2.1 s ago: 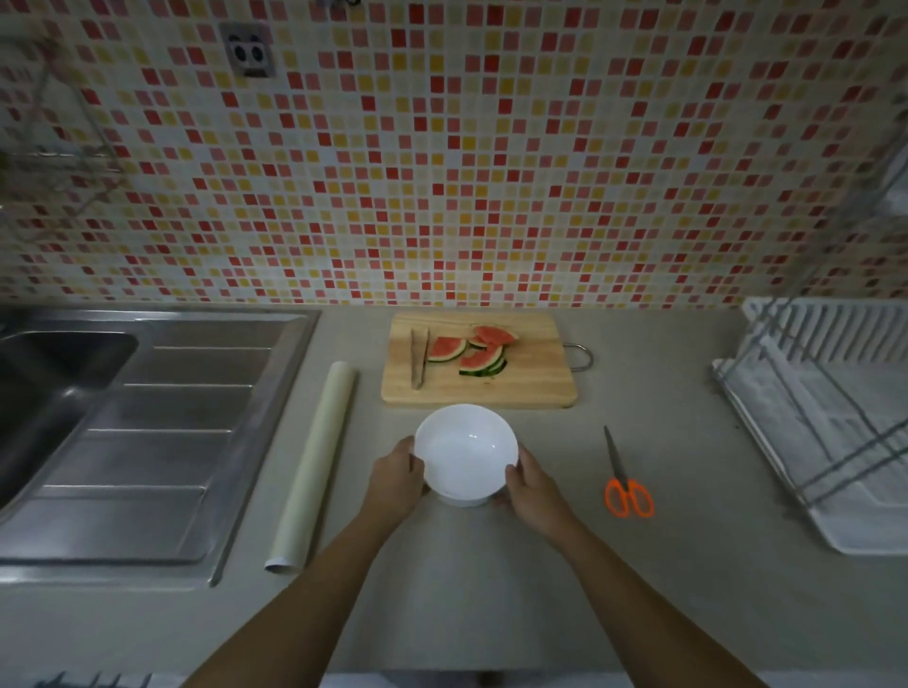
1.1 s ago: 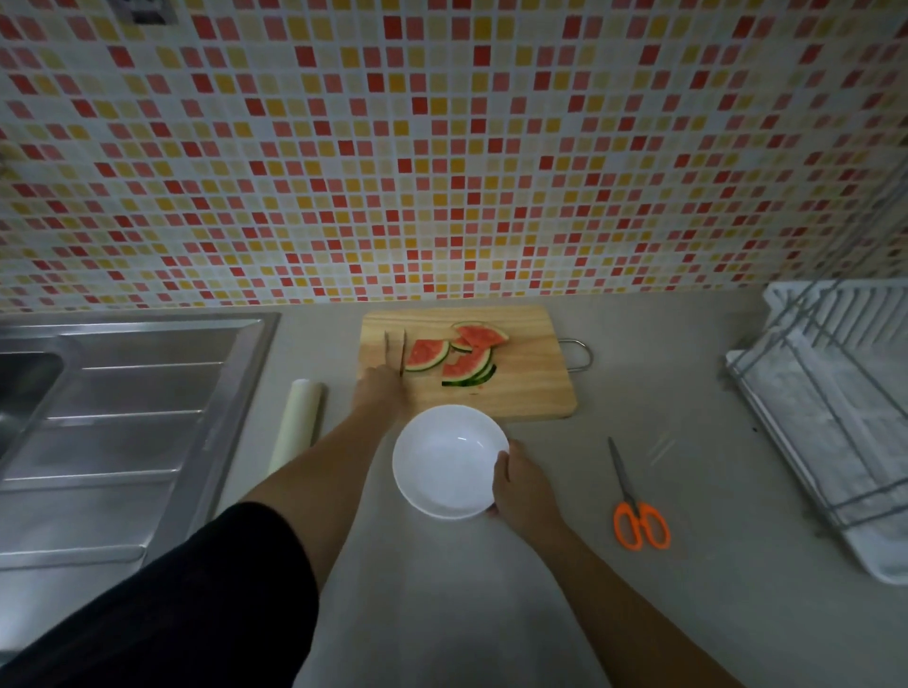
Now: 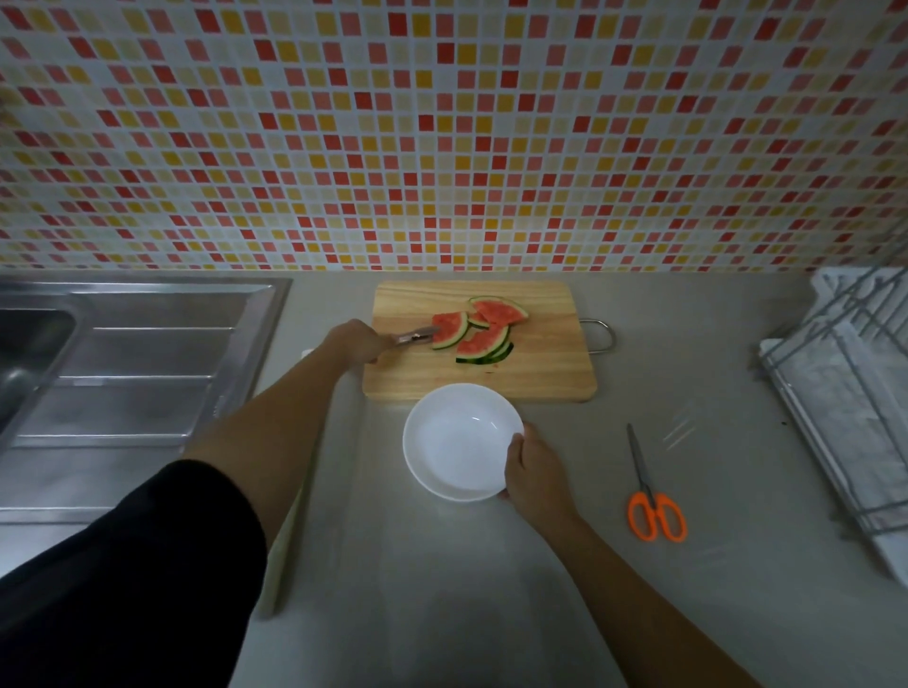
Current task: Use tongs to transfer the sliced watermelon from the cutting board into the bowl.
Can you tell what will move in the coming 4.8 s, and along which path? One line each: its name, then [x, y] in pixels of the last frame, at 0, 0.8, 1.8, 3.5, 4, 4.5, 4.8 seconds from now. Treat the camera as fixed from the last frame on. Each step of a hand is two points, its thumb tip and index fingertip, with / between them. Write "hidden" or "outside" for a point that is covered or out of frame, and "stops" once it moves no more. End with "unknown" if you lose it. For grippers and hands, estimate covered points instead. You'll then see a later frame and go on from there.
metal tongs: [409, 338] [416, 345] [447, 302] [474, 300] [428, 383] [425, 412] [418, 345]
triangular watermelon slice: [450, 329] [457, 353] [442, 448] stops
large watermelon slice: [498, 309] [498, 309] [498, 309] [504, 299] [461, 403] [471, 451] [470, 454]
left hand: [399, 336]/[379, 353] [391, 345]/[387, 352] [440, 299]/[426, 313] [462, 303]/[459, 307] [404, 377]/[408, 382] [417, 397]/[395, 390] [401, 339]/[384, 355]

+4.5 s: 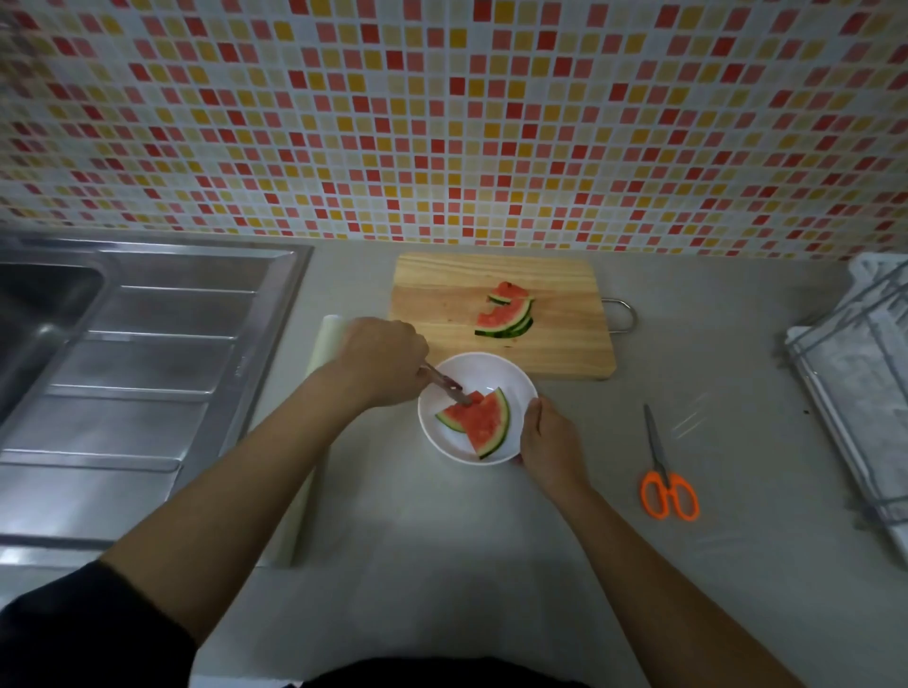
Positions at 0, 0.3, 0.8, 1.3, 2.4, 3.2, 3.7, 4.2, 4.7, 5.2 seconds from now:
metal tongs: [443, 382] [438, 314] [468, 319] [462, 320] [396, 320] [402, 324] [406, 331] [426, 327] [423, 321] [451, 384]
crescent watermelon slice: [504, 318] [504, 318] [515, 316] [513, 310] [471, 387] stops
broad watermelon wedge: [519, 329] [519, 329] [519, 329] [519, 329] [519, 329] [519, 329] [455, 336] [468, 336] [468, 322] [489, 416]
left hand: [437, 364]/[415, 357] [423, 306]/[404, 322] [455, 317]/[445, 332] [450, 321]/[439, 333] [384, 315]/[379, 309] [393, 320]/[380, 326] [396, 323]/[378, 333] [413, 324]/[389, 326] [407, 325]/[394, 332] [427, 369]/[426, 374]

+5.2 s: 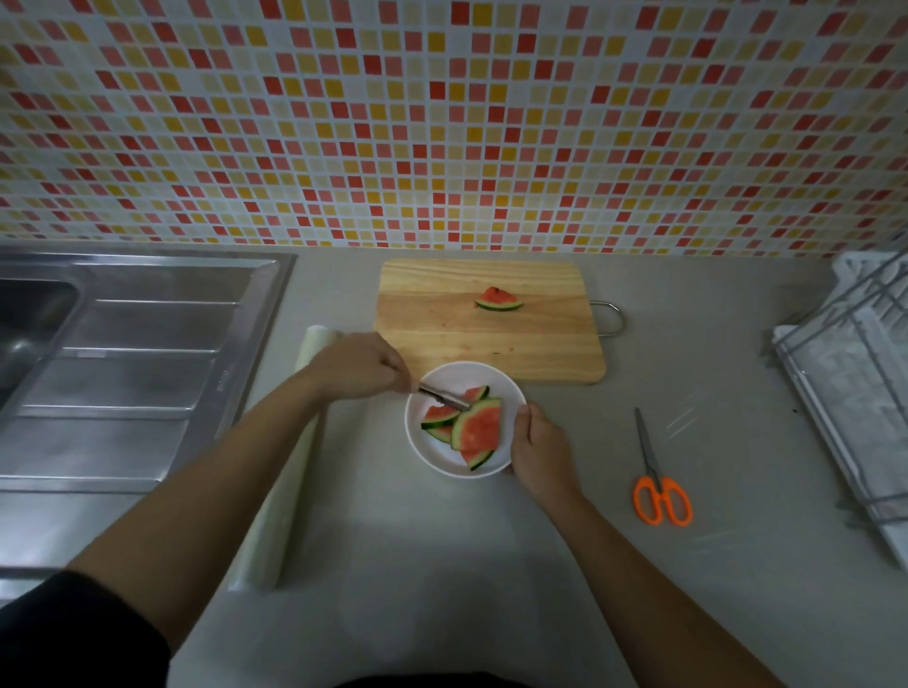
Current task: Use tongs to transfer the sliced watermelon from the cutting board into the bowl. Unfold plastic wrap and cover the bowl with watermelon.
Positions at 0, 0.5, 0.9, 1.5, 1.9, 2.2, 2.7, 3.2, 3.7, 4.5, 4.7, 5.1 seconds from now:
white bowl: [465, 420] [465, 421] [464, 421] [465, 420] [466, 420] [465, 421] [467, 420] [466, 420] [466, 420] [467, 419] [468, 423] [473, 458]
metal tongs: [438, 394] [423, 307] [447, 303] [465, 298] [430, 314] [405, 313] [404, 398] [403, 325] [410, 304] [417, 320] stops
broad watermelon wedge: [478, 426] [483, 444] stops
small watermelon slice: [498, 299] [498, 299] [498, 299] [509, 289] [476, 311] [468, 306] [458, 415] [450, 438] stops
left hand: [413, 380]/[412, 385] [416, 307]/[402, 299] [447, 307]/[431, 293] [459, 299]/[451, 290] [416, 316]/[411, 308] [394, 322]/[395, 310] [392, 391]/[403, 368] [386, 330]/[386, 320] [400, 318]/[394, 327] [403, 349]/[396, 382] [414, 390]/[409, 423] [409, 423]/[411, 450]
right hand: [523, 406]/[509, 422] [524, 407]/[512, 425] [524, 407]/[510, 428] [524, 408]/[512, 432] [524, 406]/[513, 428] [524, 405]/[510, 421] [524, 405]/[512, 421] [523, 404]/[512, 421] [524, 409]/[513, 432] [524, 406]/[511, 425] [525, 407]/[511, 427] [531, 435]/[520, 458]

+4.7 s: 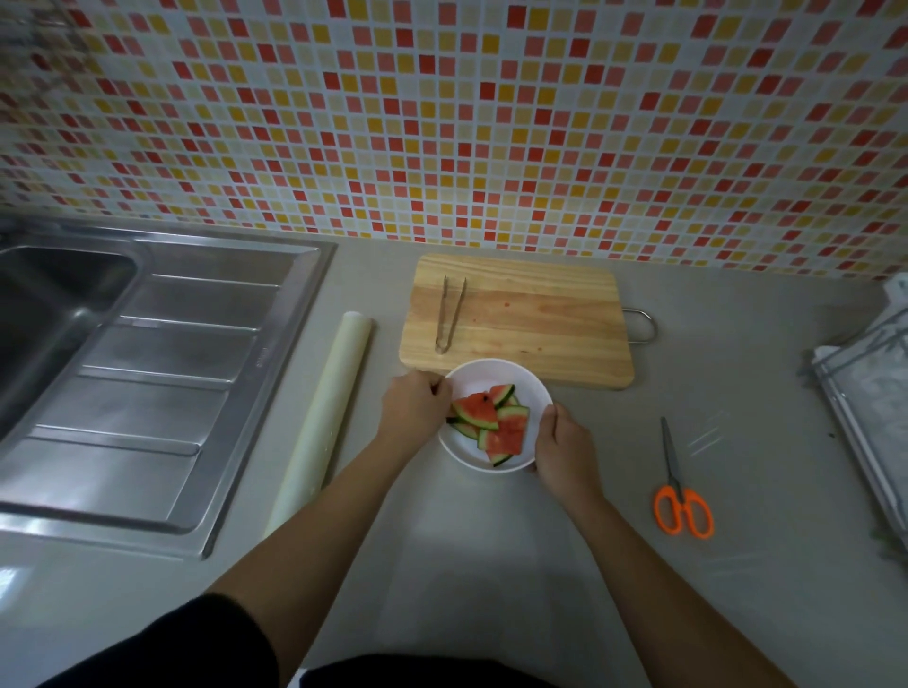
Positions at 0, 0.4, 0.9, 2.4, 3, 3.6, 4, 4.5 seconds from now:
white bowl: [494, 416] [497, 450] stops
roll of plastic wrap: [319, 424] [319, 424] [319, 424] [305, 375] [345, 353] [383, 349] [384, 349] [372, 359]
left hand: [442, 380]/[435, 412] [436, 411]/[436, 438] [306, 382]/[311, 415] [306, 400]/[290, 382] [346, 383]/[337, 368] [387, 383]/[371, 364] [381, 382]/[370, 362] [379, 366]/[374, 351]
right hand: [551, 405]/[535, 424] [555, 433]/[542, 455] [471, 362]/[464, 347] [333, 379]/[345, 374] [382, 351]/[372, 372] [403, 363]/[410, 364] [414, 356]/[408, 368] [419, 360]/[421, 357]

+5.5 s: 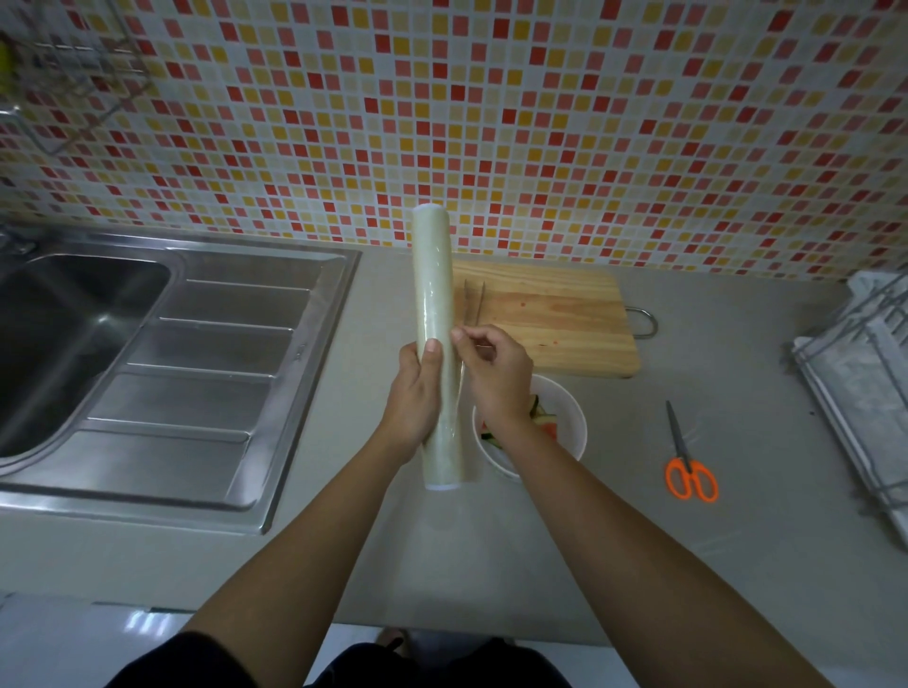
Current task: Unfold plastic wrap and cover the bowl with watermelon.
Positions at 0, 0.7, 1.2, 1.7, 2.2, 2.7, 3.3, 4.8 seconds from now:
roll of plastic wrap: [437, 345] [438, 348] [446, 354] [436, 372] [432, 376] [440, 378] [427, 385] [433, 388]
left hand: [433, 338]/[434, 349] [442, 357]/[434, 333] [443, 359]/[444, 339] [441, 356]/[434, 363] [435, 357]/[428, 369] [443, 360]/[435, 357] [446, 360]/[426, 363] [471, 357]/[440, 341]
right hand: [458, 331]/[456, 328] [461, 336]/[457, 334] [479, 323]/[476, 341] [470, 336]/[467, 327] [457, 330]/[458, 342] [484, 322]/[476, 314] [465, 316]/[466, 325] [527, 300]/[508, 315]

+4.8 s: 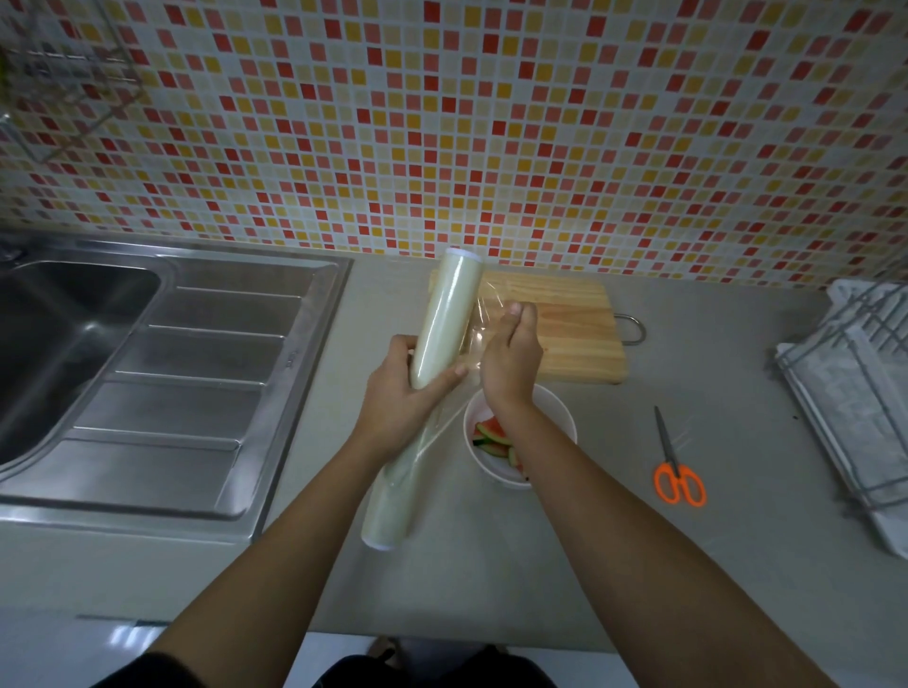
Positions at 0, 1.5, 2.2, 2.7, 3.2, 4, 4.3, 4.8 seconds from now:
roll of plastic wrap: [424, 394] [393, 306] [393, 303] [407, 296] [414, 289] [410, 293] stops
left hand: [462, 363]/[432, 348] [417, 286]/[382, 263] [413, 273]/[383, 252] [427, 263]/[393, 246] [433, 251]/[396, 242] [428, 258]/[389, 247] [425, 256]/[388, 246] [416, 250]/[387, 240]
right hand: [517, 308]/[498, 322] [397, 362]/[395, 374] [415, 378]/[411, 368] [433, 366]/[421, 359] [432, 359]/[437, 370] [445, 370]/[436, 377] [448, 376]/[440, 376] [449, 367]/[442, 376]

